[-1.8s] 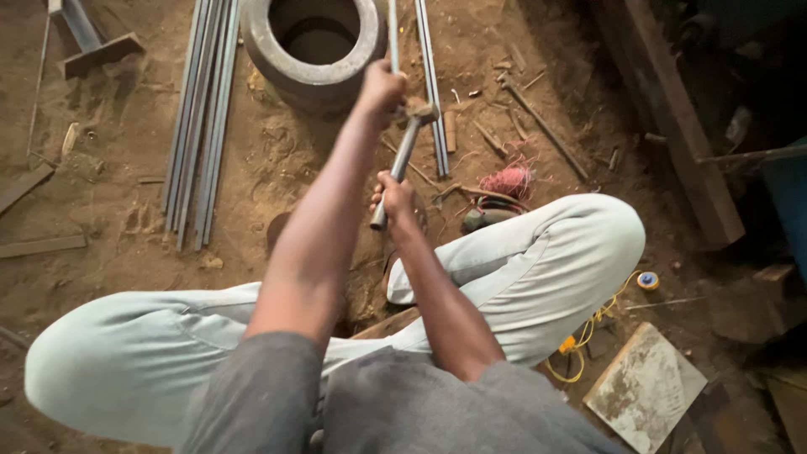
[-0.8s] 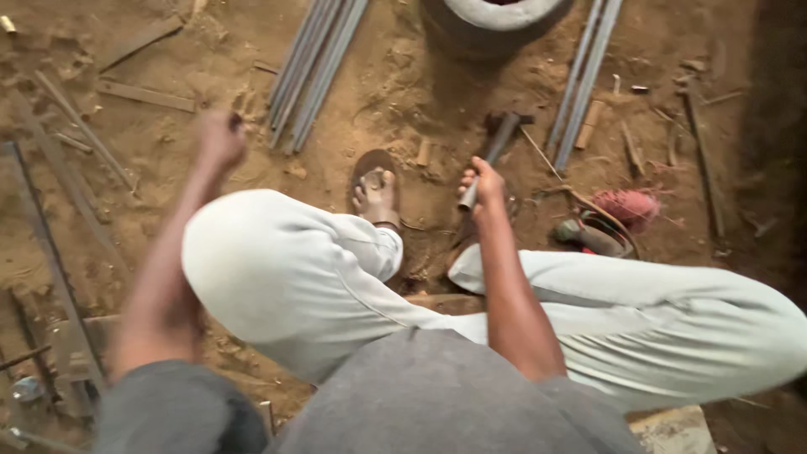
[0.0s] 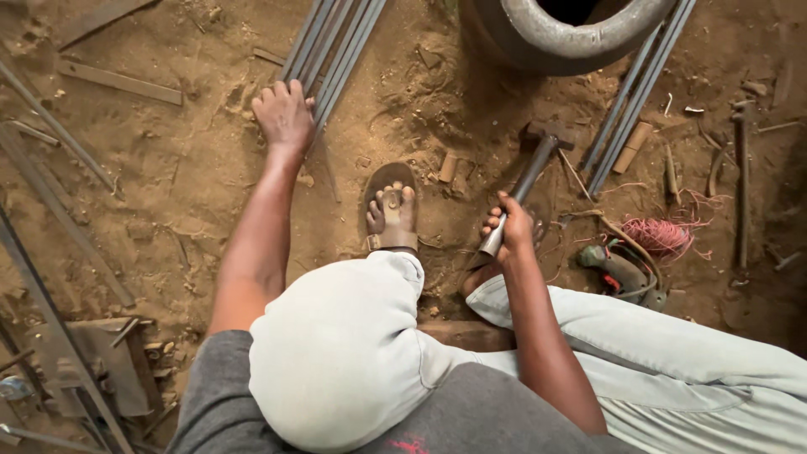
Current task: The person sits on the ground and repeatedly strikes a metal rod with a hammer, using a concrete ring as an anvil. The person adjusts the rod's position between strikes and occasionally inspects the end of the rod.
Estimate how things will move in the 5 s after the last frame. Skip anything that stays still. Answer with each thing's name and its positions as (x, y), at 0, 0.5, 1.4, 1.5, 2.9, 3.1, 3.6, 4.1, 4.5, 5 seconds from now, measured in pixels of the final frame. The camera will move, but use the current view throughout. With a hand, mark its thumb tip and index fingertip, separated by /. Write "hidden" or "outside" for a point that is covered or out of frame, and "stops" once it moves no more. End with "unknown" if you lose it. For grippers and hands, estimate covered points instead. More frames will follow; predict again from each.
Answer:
metal-handled hammer: (530, 179) (528, 181) (522, 182) (523, 178) (534, 209) (545, 200) (549, 243) hidden hidden hidden
square steel rod: (300, 50) (305, 31) outside outside (594, 101) (633, 125) (618, 214) (669, 280) (653, 257) (641, 228)
left hand: (316, 88)/(294, 79) (295, 45)/(283, 33) (322, 25)/(329, 44) (341, 16)/(345, 40) (479, 182)/(487, 189) (548, 223)/(563, 219) (585, 274)/(592, 291) (692, 272)/(685, 297) (654, 244)/(667, 266) (630, 229)/(670, 226)
right hand: (503, 191)/(502, 195) (503, 198)/(501, 200) (498, 187)/(495, 189) (497, 181)/(493, 187) (525, 181)/(507, 197) (524, 185)/(505, 193) (537, 202)/(515, 203) (528, 181)/(504, 180) stops

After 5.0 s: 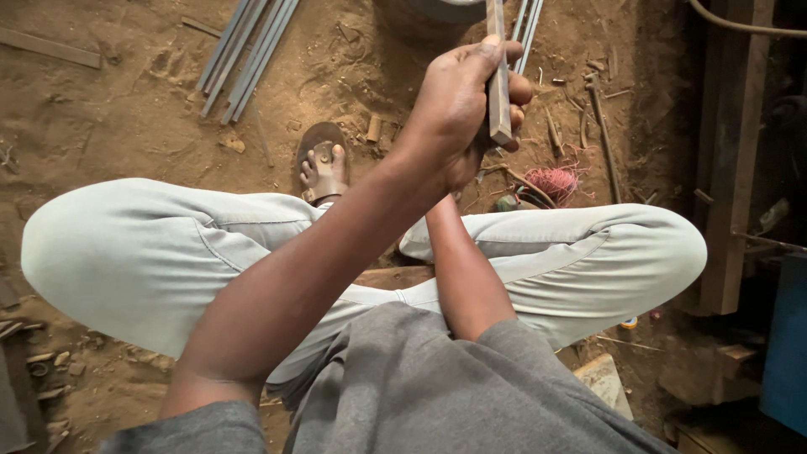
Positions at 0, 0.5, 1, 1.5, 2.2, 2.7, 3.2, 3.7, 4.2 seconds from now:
metal-handled hammer: hidden hidden hidden hidden hidden (438, 130) (492, 91) outside outside
square steel rod: (496, 32) (506, 33) (504, 40) (496, 46) (476, 36) (434, 36) (430, 34) (431, 21) (436, 15)
left hand: (490, 38)/(520, 48) (515, 37)/(523, 61) (531, 50)/(519, 64) (507, 46)/(506, 62) (473, 63)/(478, 74) (415, 118)/(413, 124) (411, 108)/(405, 122) (404, 102)/(406, 132) (406, 105)/(410, 132)
right hand: (434, 113)/(416, 113) (433, 115)/(414, 114) (434, 117)/(415, 113) (436, 118)/(416, 112) (429, 111)/(416, 95) (423, 110)/(412, 132) (477, 86)/(470, 96) outside outside

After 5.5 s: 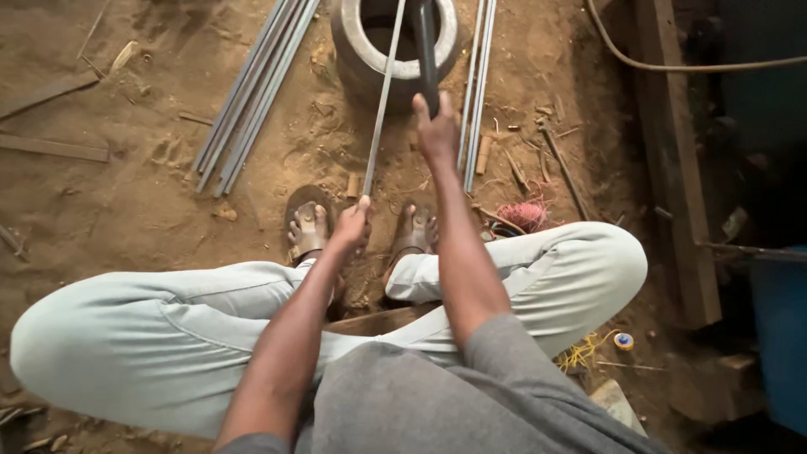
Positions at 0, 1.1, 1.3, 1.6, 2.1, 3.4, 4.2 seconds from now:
metal-handled hammer: (427, 63) (423, 102) (423, 100) (424, 102) (423, 101) (432, 72) (423, 110)
square steel rod: (383, 98) (399, 82) (401, 78) (412, 87) (414, 81) (420, 83) (391, 47)
left hand: (368, 192)/(373, 214) (382, 186)/(399, 175) (381, 195)/(398, 178) (401, 170)/(418, 153) (403, 146)/(425, 139) (422, 130)/(431, 130) (382, 96)/(383, 98)
right hand: (416, 99)/(424, 109) (407, 121)/(412, 134) (405, 119)/(409, 131) (407, 121)/(414, 128) (433, 163)/(445, 144) (440, 164)/(437, 151) (403, 125)/(407, 138)

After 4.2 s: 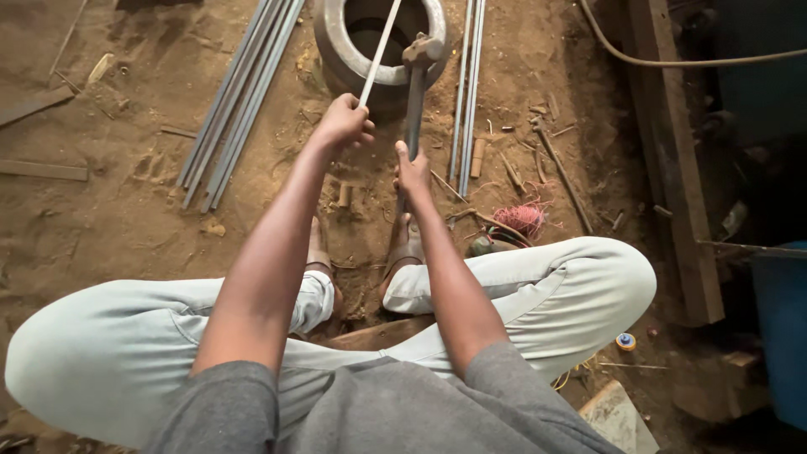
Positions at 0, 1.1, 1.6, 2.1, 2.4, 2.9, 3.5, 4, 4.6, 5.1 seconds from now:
metal-handled hammer: (415, 116) (431, 104) (435, 45) (528, 32) (432, 55) (426, 74) (421, 104) (420, 107) (418, 117) (420, 118)
square steel rod: (380, 53) (381, 36) (379, 41) (377, 55) (380, 57) (374, 74) (380, 77) (407, 97) (383, 102) (377, 104)
left hand: (372, 103)/(373, 105) (353, 90)/(350, 93) (354, 92)/(351, 97) (348, 123)/(341, 116) (354, 122)/(350, 123) (346, 160)/(341, 158) (370, 159)/(372, 173) (410, 144)/(425, 161) (370, 197)/(369, 202) (363, 190)/(361, 201)
right hand: (395, 133)/(400, 146) (419, 124)/(411, 139) (419, 66)/(439, 55) (498, 57)/(491, 57) (422, 89)/(427, 97) (420, 104)/(424, 105) (408, 126)/(417, 141) (406, 139)/(400, 155) (404, 129)/(405, 143) (408, 127)/(403, 148)

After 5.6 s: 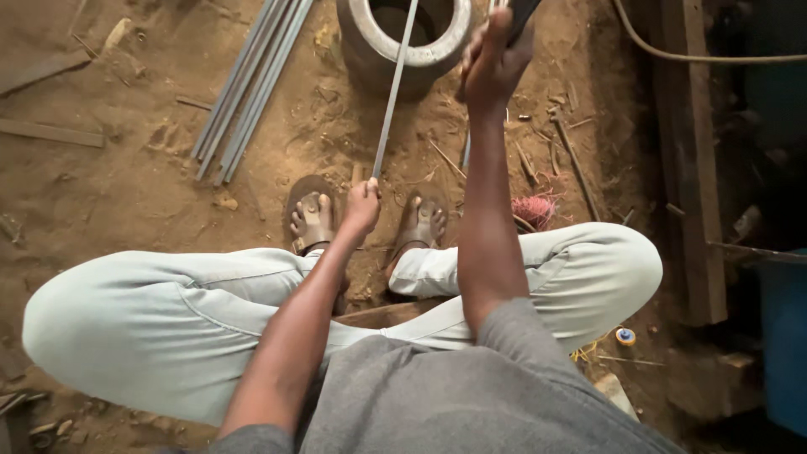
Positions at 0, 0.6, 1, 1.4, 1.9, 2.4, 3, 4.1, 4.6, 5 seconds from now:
metal-handled hammer: (517, 19) (455, 86) (441, 93) (440, 92) (478, 59) (441, 51) (446, 86) (440, 101) (442, 93) (442, 94)
square steel rod: (395, 88) (403, 85) (417, 89) (415, 91) (399, 80) (399, 89) (408, 93) (427, 88) (435, 71) (434, 73)
left hand: (376, 171)/(380, 192) (390, 177)/(389, 187) (418, 175)/(410, 192) (413, 168)/(416, 157) (381, 164)/(384, 181) (383, 167)/(384, 183) (408, 174)/(401, 187) (428, 112)/(439, 109) (422, 71)/(438, 95) (424, 77)/(441, 96)
right hand: (504, 18)/(490, 27) (444, 94)/(444, 111) (425, 109)/(429, 128) (424, 111)/(423, 126) (457, 75)/(444, 92) (457, 44)/(454, 59) (430, 110)/(432, 134) (424, 118)/(415, 124) (412, 128)/(411, 123) (411, 132)/(413, 122)

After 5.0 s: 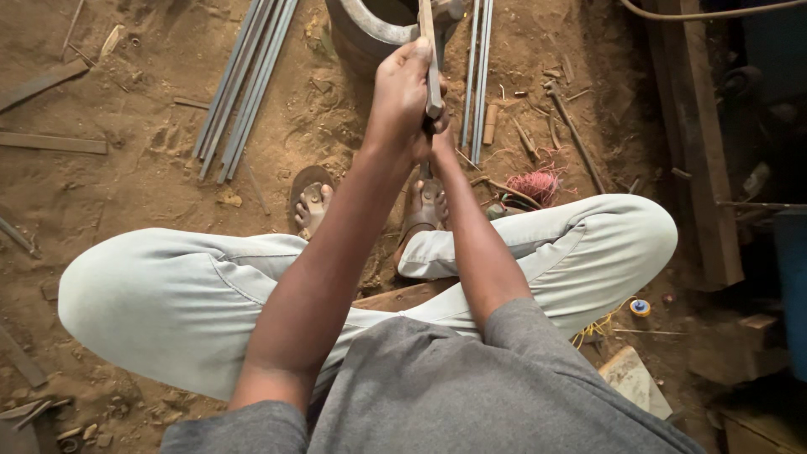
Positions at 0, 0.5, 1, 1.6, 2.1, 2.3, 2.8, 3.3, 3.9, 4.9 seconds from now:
metal-handled hammer: (438, 69) (434, 79) (434, 78) (473, 32) (442, 27) (477, 46) (433, 79) outside (461, 46) (441, 51)
square steel rod: (429, 38) (414, 49) (385, 39) (386, 10) (387, 9) (388, 18) (388, 36) (387, 54) (390, 66) (428, 46)
left hand: (419, 43)/(437, 61) (412, 63)/(422, 75) (381, 76)/(384, 81) (368, 64)/(357, 70) (368, 64)/(356, 69) (377, 65)/(364, 71) (373, 102)/(374, 124) (368, 124)/(373, 155) (373, 131)/(379, 160) (421, 54)/(447, 66)
right hand: (410, 110)/(411, 100) (421, 97)/(414, 117) (420, 95)/(415, 113) (468, 56)/(450, 75) (431, 53)/(435, 64) (454, 68)/(451, 88) (420, 94)/(416, 115) outside (439, 55)/(442, 75) (410, 108)/(415, 106)

